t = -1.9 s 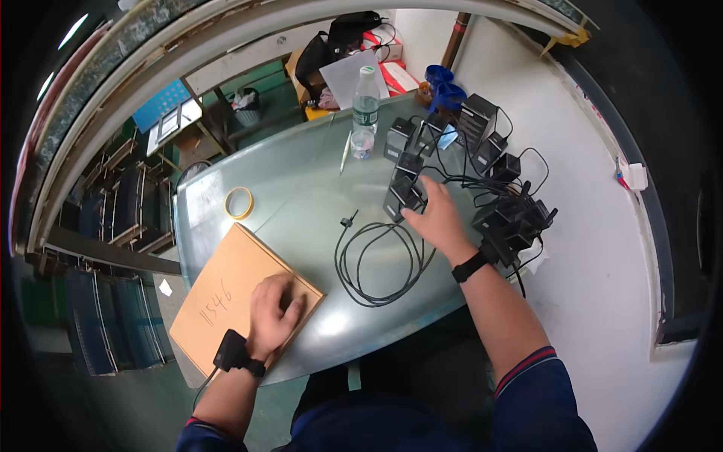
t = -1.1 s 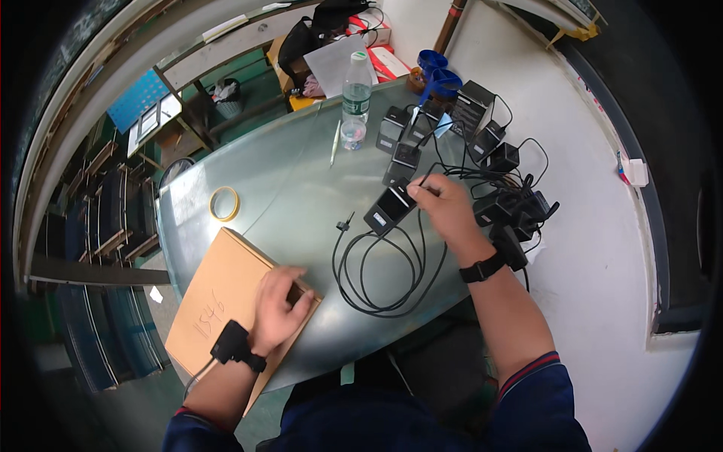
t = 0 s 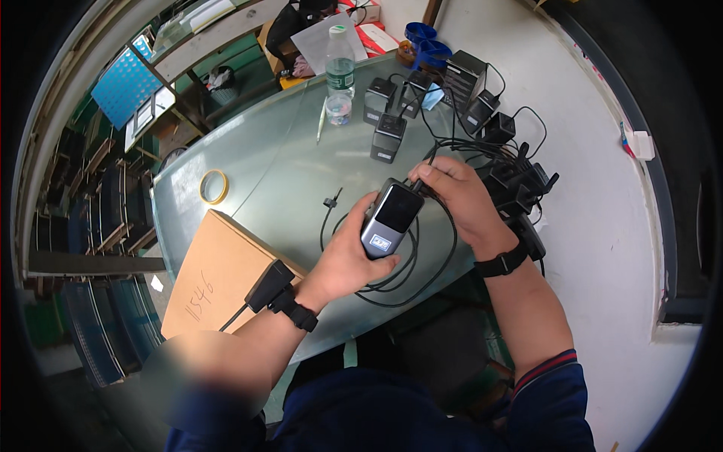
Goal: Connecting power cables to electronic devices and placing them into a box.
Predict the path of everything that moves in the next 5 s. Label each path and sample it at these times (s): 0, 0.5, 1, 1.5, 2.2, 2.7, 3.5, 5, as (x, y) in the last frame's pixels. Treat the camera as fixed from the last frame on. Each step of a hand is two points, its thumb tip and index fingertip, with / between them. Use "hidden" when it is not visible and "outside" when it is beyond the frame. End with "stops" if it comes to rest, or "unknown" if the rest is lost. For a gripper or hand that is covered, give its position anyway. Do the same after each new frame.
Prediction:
black and grey electronic device: (391, 218) (365, 268) (343, 279) (335, 287) (348, 291) (375, 300) (308, 206) (337, 154)
thin black power cable: (427, 162) (430, 149) (461, 159) (436, 205) (436, 205) (436, 205) (436, 205) (434, 210)
coiled black cable: (390, 266) (379, 241) (375, 247) (375, 253) (368, 232) (372, 233) (378, 257) (368, 223)
left hand: (395, 259)/(375, 196) (369, 306)/(353, 241) (351, 316)/(333, 253) (345, 325)/(327, 259) (362, 335)/(337, 264) (381, 340)/(360, 270) (324, 236)/(302, 181) (358, 205)/(360, 185)
right hand: (422, 168)/(413, 178) (434, 149)/(430, 159) (468, 167)/(454, 173) (463, 249)/(466, 235) (398, 292)/(389, 254) (419, 288)/(404, 261) (456, 305)/(455, 296) (428, 238)/(425, 238)

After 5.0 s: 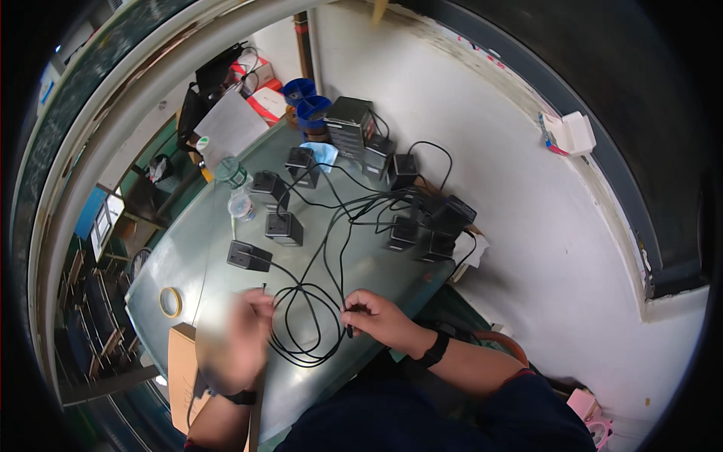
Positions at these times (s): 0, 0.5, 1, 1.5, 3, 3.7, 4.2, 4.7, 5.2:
thin black power cable: (343, 288) (329, 277) (328, 275) (329, 272) (367, 299) (373, 293) (369, 297) (332, 295) (328, 293)
left hand: (269, 310)/(266, 292) (350, 296)/(352, 283) (352, 297)/(348, 283) (348, 294)/(344, 281) (369, 335)/(385, 333) (343, 360)/(347, 352) (347, 362)/(351, 353) (346, 360)/(349, 351) (343, 360)/(346, 350)
right hand: (344, 317)/(344, 314) (409, 183)/(405, 177) (422, 185)/(421, 186) (420, 184)/(418, 179) (417, 193)/(373, 175) (408, 165)/(417, 162) (421, 163)/(427, 163) (427, 157)/(431, 159) (428, 156)/(432, 158)

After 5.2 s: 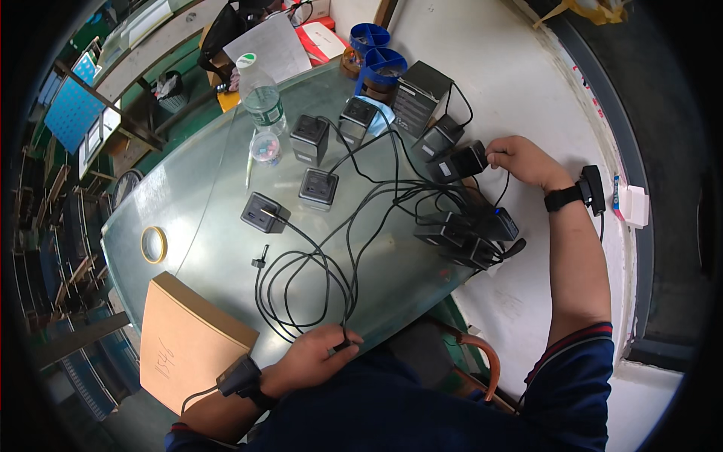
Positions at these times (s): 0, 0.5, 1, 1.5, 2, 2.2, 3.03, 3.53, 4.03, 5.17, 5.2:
black and grey electronic device: (461, 163) (458, 164) (451, 167) (449, 167) (448, 166) (448, 167) (445, 166) (454, 165) stops
thin black power cable: (356, 277) (357, 276) (356, 276) (355, 278) (354, 278) (354, 278) (356, 281) (354, 279) (348, 267) (352, 252) (352, 252)
left hand: (356, 352)/(359, 340) (354, 352)/(356, 343) (355, 352)/(358, 342) (360, 354)/(362, 343) (354, 355)/(357, 343) (356, 355)/(359, 342) (355, 358)/(357, 344) (348, 353)/(346, 339) (345, 338)/(349, 335) (351, 329)/(355, 328) (352, 328)/(356, 326)
right hand: (492, 160)/(494, 162) (490, 162)/(490, 163) (470, 166)/(478, 165) (470, 167)/(475, 165) (470, 170)/(473, 161) (472, 172)/(474, 163) (470, 165)/(471, 162) (483, 155)/(484, 145) (518, 247)/(517, 238) (474, 207)/(477, 210) (475, 208)/(478, 210)

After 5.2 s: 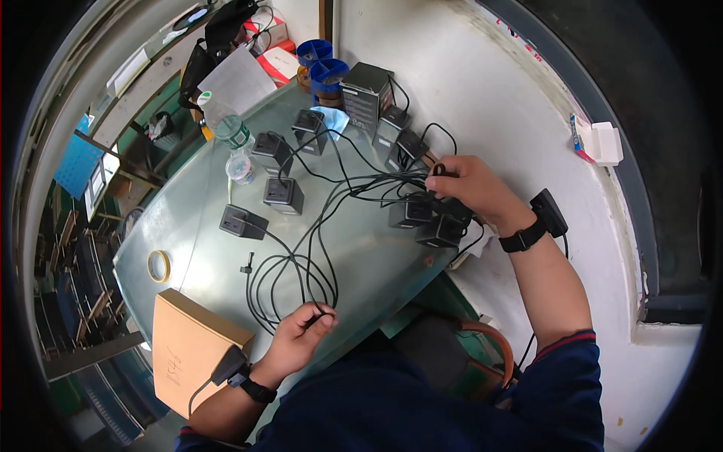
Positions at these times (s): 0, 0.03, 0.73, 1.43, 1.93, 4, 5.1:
black and grey electronic device: (410, 211) (410, 211) (421, 222) (401, 224) (404, 224) (372, 260) (361, 281)
thin black power cable: (321, 246) (321, 246) (317, 251) (321, 257) (319, 257) (320, 225) (320, 231)
short flat black cable: (443, 173) (442, 173) (435, 188) (430, 218) (434, 196) (401, 187) (429, 177)
left hand: (328, 318)/(333, 317) (329, 317)/(335, 316) (344, 314)/(348, 307) (345, 319)/(349, 314) (345, 318)/(348, 313) (378, 285)/(364, 241) (372, 306)/(365, 265)
right hand: (429, 185)/(435, 188) (429, 185)/(436, 188) (422, 202)/(423, 199) (425, 227)/(417, 218) (432, 200)/(422, 193) (440, 146)/(420, 138) (511, 146)/(463, 133)

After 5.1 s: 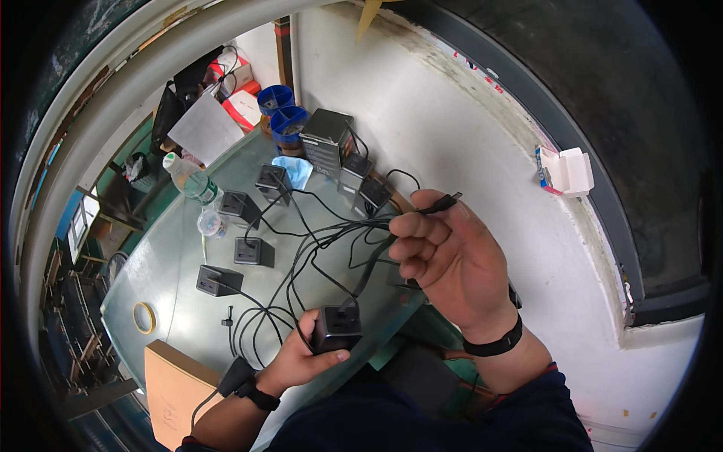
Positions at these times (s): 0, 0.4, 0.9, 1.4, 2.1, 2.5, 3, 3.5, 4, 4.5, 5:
black and grey electronic device: (337, 328) (338, 328) (343, 324) (347, 325) (348, 334) (349, 334) (353, 330) (360, 324) (359, 323) (360, 327) (365, 329)
thin black power cable: (290, 288) (288, 292) (290, 293) (292, 293) (303, 289) (304, 289) (300, 290) (302, 289) stops
short flat black cable: (382, 246) (372, 247) (355, 245) (364, 249) (373, 265) (375, 268) (385, 267) (402, 271) (403, 273) (391, 265) (401, 271)
left hand: (347, 355)/(337, 317) (347, 355)/(336, 313) (353, 352)/(343, 310) (356, 355)/(345, 310) (350, 347)/(342, 308) (352, 348)/(341, 307) (361, 356)/(349, 311) (367, 351)/(350, 305) (366, 349)/(350, 305) (366, 353)/(352, 309) (372, 352)/(360, 313)
right hand: (466, 204)/(414, 196) (447, 204)/(406, 203) (379, 278)/(371, 265) (374, 301)/(368, 288) (372, 328)/(378, 310) (370, 332)/(372, 314) (379, 321)/(376, 306) (396, 313)/(395, 304) (396, 314)/(413, 281) (390, 321)/(388, 310) (393, 317)/(394, 308)

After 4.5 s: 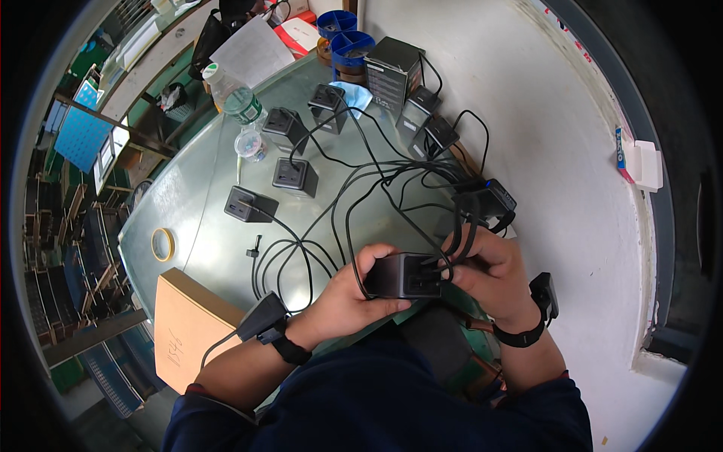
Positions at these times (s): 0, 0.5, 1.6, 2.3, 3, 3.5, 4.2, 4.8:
black and grey electronic device: (404, 277) (410, 280) (401, 281) (405, 242) stops
thin black power cable: (348, 224) (352, 225) (339, 233) (324, 233) (326, 231) (328, 230) (328, 231) (326, 240)
short flat black cable: (465, 209) (471, 220) (441, 226) (422, 227) stops
left hand: (404, 307)/(399, 255) (413, 307)/(408, 261) (396, 306)/(400, 267) (360, 282)/(367, 271) (368, 284)/(373, 273) (376, 287)/(378, 270) (370, 282)/(372, 274) (360, 288)/(362, 279)
right hand: (447, 276)/(448, 262) (447, 272)/(453, 261) (406, 305)/(417, 260) (402, 263)/(416, 228) (420, 271)/(434, 234) (428, 265)/(432, 241) (497, 241)/(499, 232) (481, 231)/(475, 213)

